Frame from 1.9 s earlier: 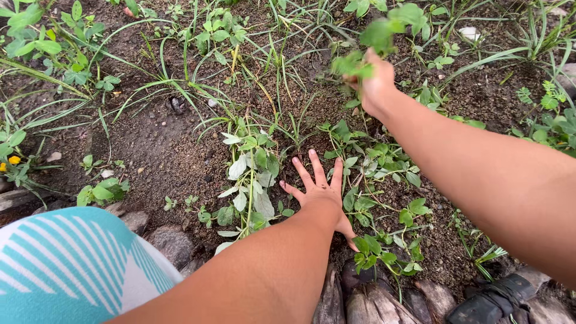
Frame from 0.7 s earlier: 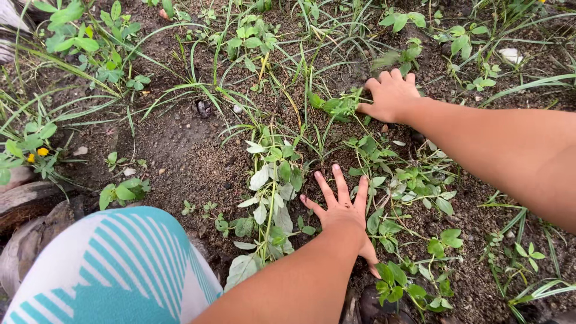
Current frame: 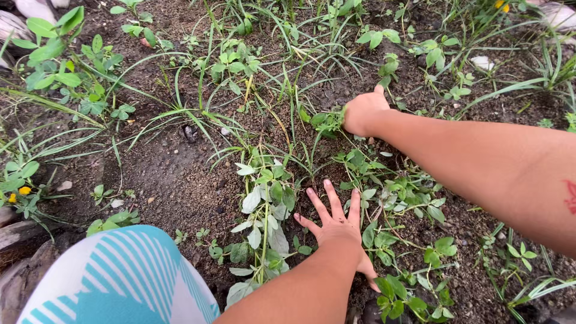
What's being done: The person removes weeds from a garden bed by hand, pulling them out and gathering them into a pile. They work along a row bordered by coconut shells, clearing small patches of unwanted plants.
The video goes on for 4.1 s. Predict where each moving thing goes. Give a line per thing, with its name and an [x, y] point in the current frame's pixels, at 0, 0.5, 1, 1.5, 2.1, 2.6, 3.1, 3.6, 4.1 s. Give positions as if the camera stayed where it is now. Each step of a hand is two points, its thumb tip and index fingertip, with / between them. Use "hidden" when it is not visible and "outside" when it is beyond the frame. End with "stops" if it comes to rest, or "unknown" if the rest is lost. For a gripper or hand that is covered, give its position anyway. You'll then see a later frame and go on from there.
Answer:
left hand: [376, 288]/[355, 188] [372, 288]/[351, 189] [369, 286]/[350, 188] [366, 290]/[350, 188] [366, 295]/[349, 191] [366, 303]/[345, 198] [369, 268]/[350, 190] [374, 184]/[404, 166] [345, 282]/[365, 278]
right hand: [353, 122]/[360, 123] [454, 145]/[467, 156] [516, 195]/[528, 200] [534, 215]/[520, 220] [488, 294]/outside [502, 288]/[502, 294] [478, 273]/[472, 274] [488, 186]/[512, 180] outside

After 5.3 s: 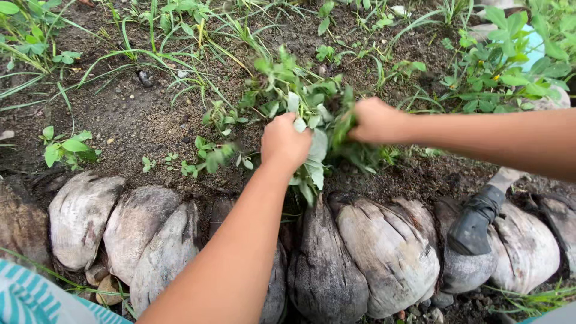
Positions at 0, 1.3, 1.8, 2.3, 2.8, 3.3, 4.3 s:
large bunch of pale-leaved weeds: [297, 117] [119, 126] outside outside hidden hidden [57, 316]
handful of small leafy weeds: hidden hidden [130, 250] [130, 250] [130, 250] [130, 250] [200, 140]
left hand: [309, 132]/[301, 124] [150, 87]/[149, 99] outside outside [140, 182]/[134, 182] [217, 222]/[167, 193] [196, 225]/[159, 204]
right hand: [355, 135]/[339, 132] [174, 107]/[168, 95] [107, 263]/[125, 210] [118, 199]/[125, 192] [250, 178]/[251, 176] [230, 190]/[195, 146] [213, 165]/[192, 149]

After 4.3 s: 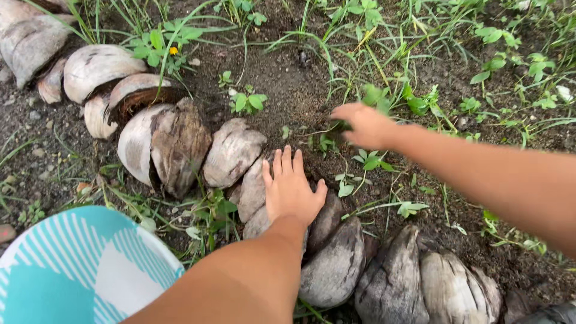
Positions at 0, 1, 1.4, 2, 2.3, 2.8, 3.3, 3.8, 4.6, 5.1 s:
handful of small leafy weeds: [364, 112] [358, 152] [364, 148] [346, 183] [357, 163] [354, 182] [358, 176] [341, 175] [354, 165] [171, 206]
left hand: [321, 183]/[296, 152] [328, 184]/[305, 157] [331, 185]/[308, 157] [331, 188]/[309, 158] [330, 185]/[306, 158] [330, 186]/[309, 162] [331, 184]/[311, 166] [333, 182]/[311, 164] [329, 183]/[307, 165] [319, 180]/[300, 164]
right hand: [345, 137]/[331, 115] [377, 121]/[384, 139] [393, 126]/[385, 129] [353, 160]/[350, 171] [367, 121]/[378, 128] [312, 152]/[344, 130] [331, 146]/[344, 151] [297, 139]/[318, 141] [342, 130]/[346, 135] [219, 111]/[231, 121]

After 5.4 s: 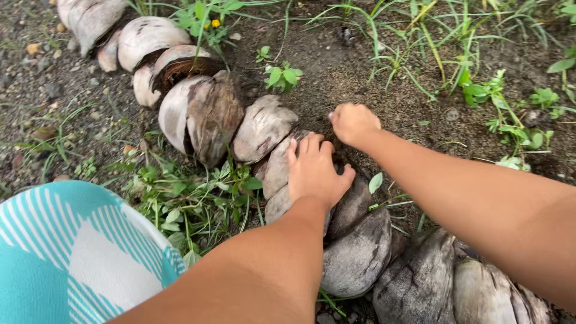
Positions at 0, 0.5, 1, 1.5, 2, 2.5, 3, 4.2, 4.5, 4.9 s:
small green seedling: [284, 76] [281, 72] [280, 70] [277, 67] [290, 65] [273, 89] [309, 99] hidden hidden hidden
small bunch of thin weed sprigs: [402, 148] [402, 148] [402, 148] [402, 148] [402, 148] [402, 148] [402, 148] [402, 148] [377, 162] [410, 133]
left hand: [348, 166]/[327, 147] [346, 162]/[330, 146] [349, 161]/[328, 143] [351, 159]/[331, 143] [355, 158]/[335, 142] [353, 161]/[333, 144] [354, 160]/[335, 143] [369, 171]/[356, 157] [381, 197]/[363, 184] [395, 168]/[389, 164]
right hand: [328, 119]/[338, 121] [278, 61]/[282, 65] [291, 66]/[294, 66] [282, 71]/[284, 55] [288, 45]/[291, 52] [279, 84]/[286, 84] [295, 85]/[301, 88] [432, 214]/[436, 212] [440, 203]/[451, 204] [426, 201]/[440, 196]

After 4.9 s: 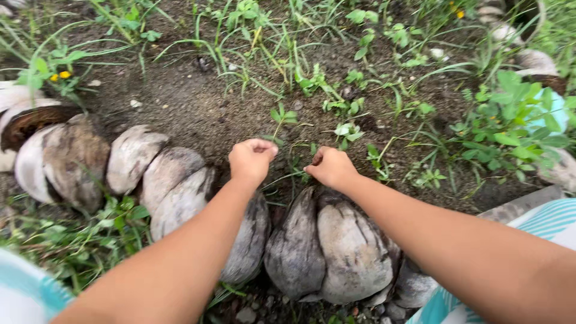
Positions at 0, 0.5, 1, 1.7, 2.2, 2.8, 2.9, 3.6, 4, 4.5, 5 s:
small bunch of thin weed sprigs: [280, 124] [277, 142] [285, 159] [315, 164] [331, 167] [344, 169] [347, 169] [358, 169] [357, 171] [366, 171] [364, 154]
left hand: [274, 151]/[271, 149] [284, 160]/[284, 161] [292, 164]/[293, 166] [321, 164]/[324, 165] [334, 166]/[338, 167] [348, 170]/[352, 171] [352, 170]/[356, 171] [366, 170]/[369, 173] [367, 171]/[369, 173] [373, 167]/[378, 170] [366, 154]/[369, 154]
right hand: [306, 172]/[318, 166] [287, 181]/[291, 178] [374, 186]/[389, 193] [368, 177]/[364, 179] [403, 181]/[411, 168] [423, 172]/[424, 173] [442, 176]/[446, 176] [457, 180]/[460, 178] [453, 181]/[459, 180] [401, 150]/[400, 152] [461, 139]/[456, 144]

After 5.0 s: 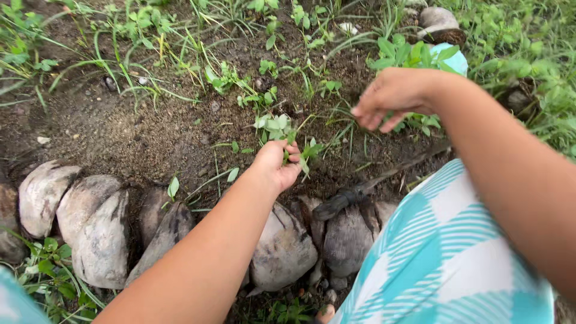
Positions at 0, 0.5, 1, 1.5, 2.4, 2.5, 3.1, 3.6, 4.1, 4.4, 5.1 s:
small bunch of thin weed sprigs: [286, 142] [308, 133] [278, 140] [277, 136] [271, 151] [266, 150] [237, 144] [231, 146] [228, 148] [228, 147] [240, 132]
left hand: [285, 143]/[289, 142] [307, 135]/[309, 138] [280, 141]/[282, 143] [276, 139]/[278, 140] [276, 147]/[284, 143] [261, 143]/[277, 143] [233, 130]/[235, 141] [232, 134]/[233, 144] [229, 134]/[230, 143] [227, 133]/[229, 141] [240, 117]/[253, 127]
right hand: [354, 115]/[356, 121] [370, 183]/[382, 173] [351, 181]/[362, 178] [369, 175]/[378, 175] [256, 147]/[273, 150] [247, 154]/[260, 152] [331, 132]/[319, 113] [338, 119]/[343, 113] [344, 124]/[351, 125] [343, 121]/[350, 120] [251, 138]/[253, 136]

